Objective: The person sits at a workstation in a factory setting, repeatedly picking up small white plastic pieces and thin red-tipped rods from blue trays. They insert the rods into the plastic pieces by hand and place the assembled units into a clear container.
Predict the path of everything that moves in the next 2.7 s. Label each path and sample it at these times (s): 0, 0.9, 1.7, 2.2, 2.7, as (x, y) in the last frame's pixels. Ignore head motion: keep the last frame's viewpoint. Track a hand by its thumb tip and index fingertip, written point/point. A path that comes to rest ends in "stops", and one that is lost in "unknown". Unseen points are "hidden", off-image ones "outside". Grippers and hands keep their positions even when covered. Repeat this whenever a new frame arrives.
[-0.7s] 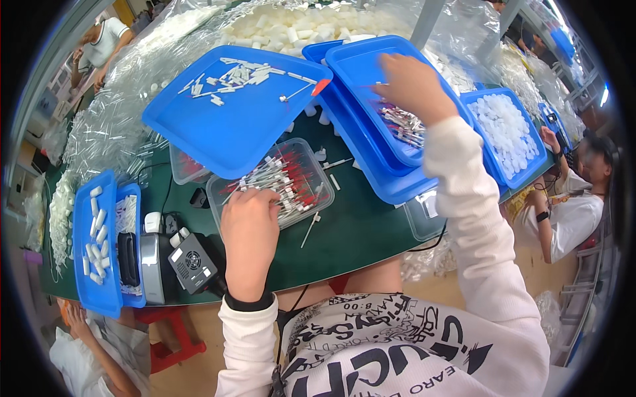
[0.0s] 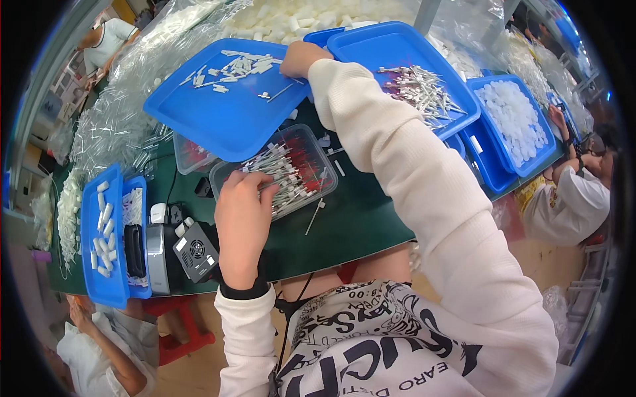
small white plastic tube: hidden (400, 196) (386, 204) (362, 186) (392, 223)
thin red-tipped rod with white head: hidden hidden (267, 167) (290, 169) (359, 223)
left hand: (269, 189)/(264, 180) (290, 182)/(284, 173) (279, 168)/(270, 162) (265, 169)/(265, 168) (338, 225)/(325, 220)
right hand: (285, 70)/(291, 65) (404, 205)/(399, 194) (391, 212)/(387, 199) (367, 192)/(361, 180) (394, 231)/(392, 209)

